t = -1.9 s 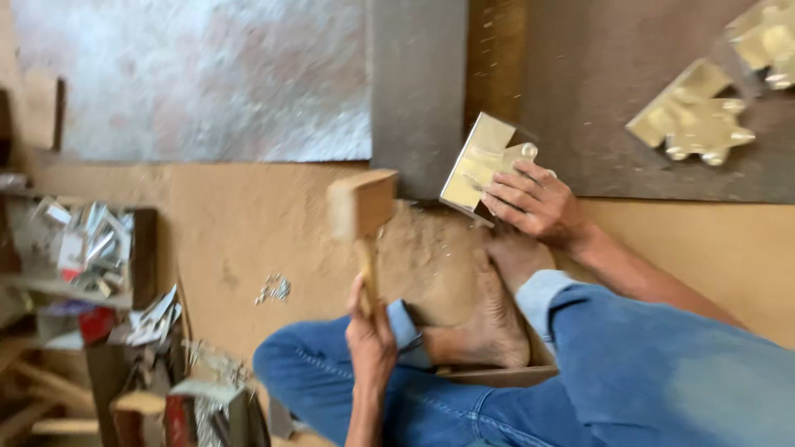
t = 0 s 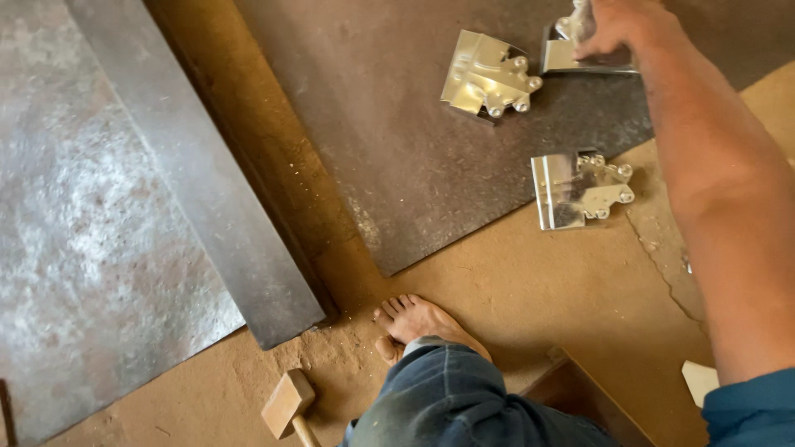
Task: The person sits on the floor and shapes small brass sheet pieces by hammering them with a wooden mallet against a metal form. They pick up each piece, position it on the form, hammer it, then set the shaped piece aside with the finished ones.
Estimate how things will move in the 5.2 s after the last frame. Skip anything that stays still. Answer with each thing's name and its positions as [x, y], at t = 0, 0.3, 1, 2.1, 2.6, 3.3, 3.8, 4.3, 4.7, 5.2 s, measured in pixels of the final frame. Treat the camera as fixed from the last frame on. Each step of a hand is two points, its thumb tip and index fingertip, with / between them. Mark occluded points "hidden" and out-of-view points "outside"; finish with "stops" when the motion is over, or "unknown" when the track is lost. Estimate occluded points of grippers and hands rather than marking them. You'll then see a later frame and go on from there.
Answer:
embossed brass sheet piece: hidden hidden hidden [404, 258] [323, 232] stops
embossed brass sheet piece: hidden hidden hidden hidden hidden [355, 260] [338, 234] stops
embossed brass sheet piece: hidden hidden hidden hidden hidden hidden hidden hidden [389, 267] [305, 296]
embossed brass sheet piece: [578, 43] [567, 60] [400, 206] [418, 240] [408, 240] [430, 219] [395, 246] [400, 247] [444, 223] [442, 198]
right hand: [566, 65]/[588, 14] [515, 99]/[531, 42] [393, 248]/[393, 229] [435, 258]/[412, 195] [416, 256]/[420, 189] [438, 230]/[433, 169] [407, 269]/[405, 202] [411, 276]/[402, 210] [453, 229]/[426, 195] [407, 242]/[392, 234]

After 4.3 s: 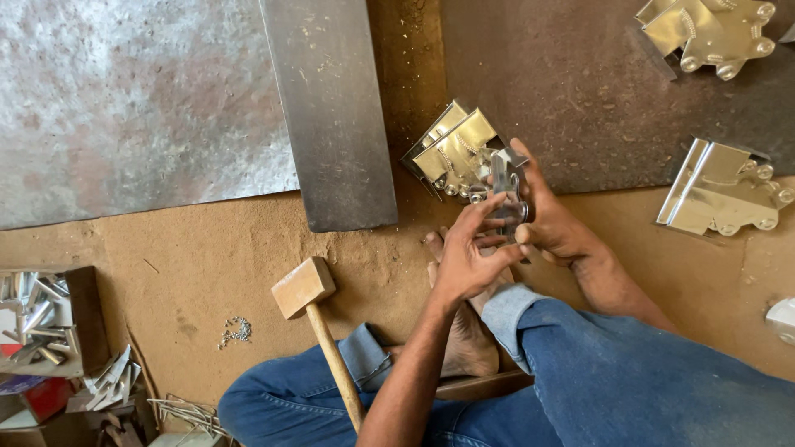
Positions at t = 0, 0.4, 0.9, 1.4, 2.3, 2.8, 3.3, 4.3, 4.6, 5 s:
wooden mallet: [311, 305] [311, 305] [311, 305] [311, 305] [367, 154] [363, 209] [365, 231] [386, 192] [373, 220] [361, 208]
embossed brass sheet piece: hidden [482, 206] [418, 212] [425, 181] [422, 183] [425, 167] [426, 168] [444, 190] [432, 167] [426, 169]
embossed brass sheet piece: [507, 189] [574, 182] [561, 148] stops
left hand: [522, 250]/[504, 194] [428, 221]/[434, 196] [432, 251]/[429, 231] [346, 348]/[322, 331] [370, 270]/[352, 238] [365, 305]/[345, 277] [361, 320]/[341, 295] [365, 287]/[348, 260] [360, 312]/[343, 287] [364, 308]/[346, 283]
right hand: [527, 232]/[516, 144] [596, 196]/[561, 139] [541, 190]/[513, 171] [448, 176]/[451, 166] [431, 171]/[438, 170] [436, 170]/[444, 171] stops

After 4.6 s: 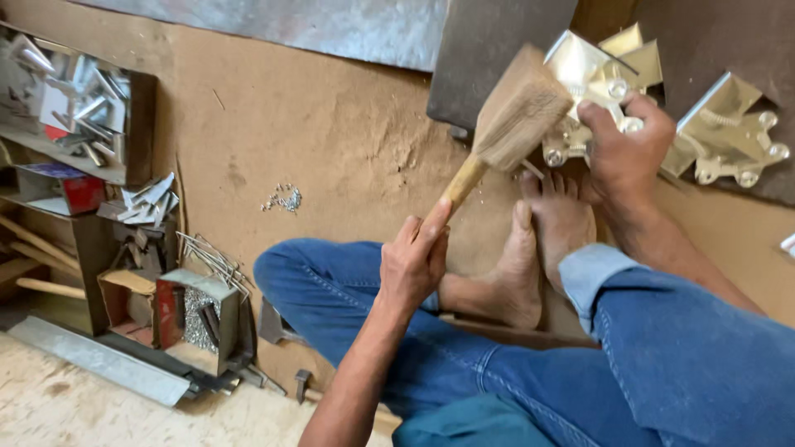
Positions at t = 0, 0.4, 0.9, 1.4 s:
wooden mallet: [507, 129] [502, 111] [543, 49] [523, 102]
embossed brass sheet piece: [584, 97] [570, 98] stops
left hand: [440, 224]/[441, 190] [448, 220]/[449, 187] [472, 186]/[477, 144] [456, 207]/[457, 170]
right hand: [587, 106]/[594, 104] [588, 107]/[592, 103] [587, 110]/[591, 111] [580, 120]/[581, 117]

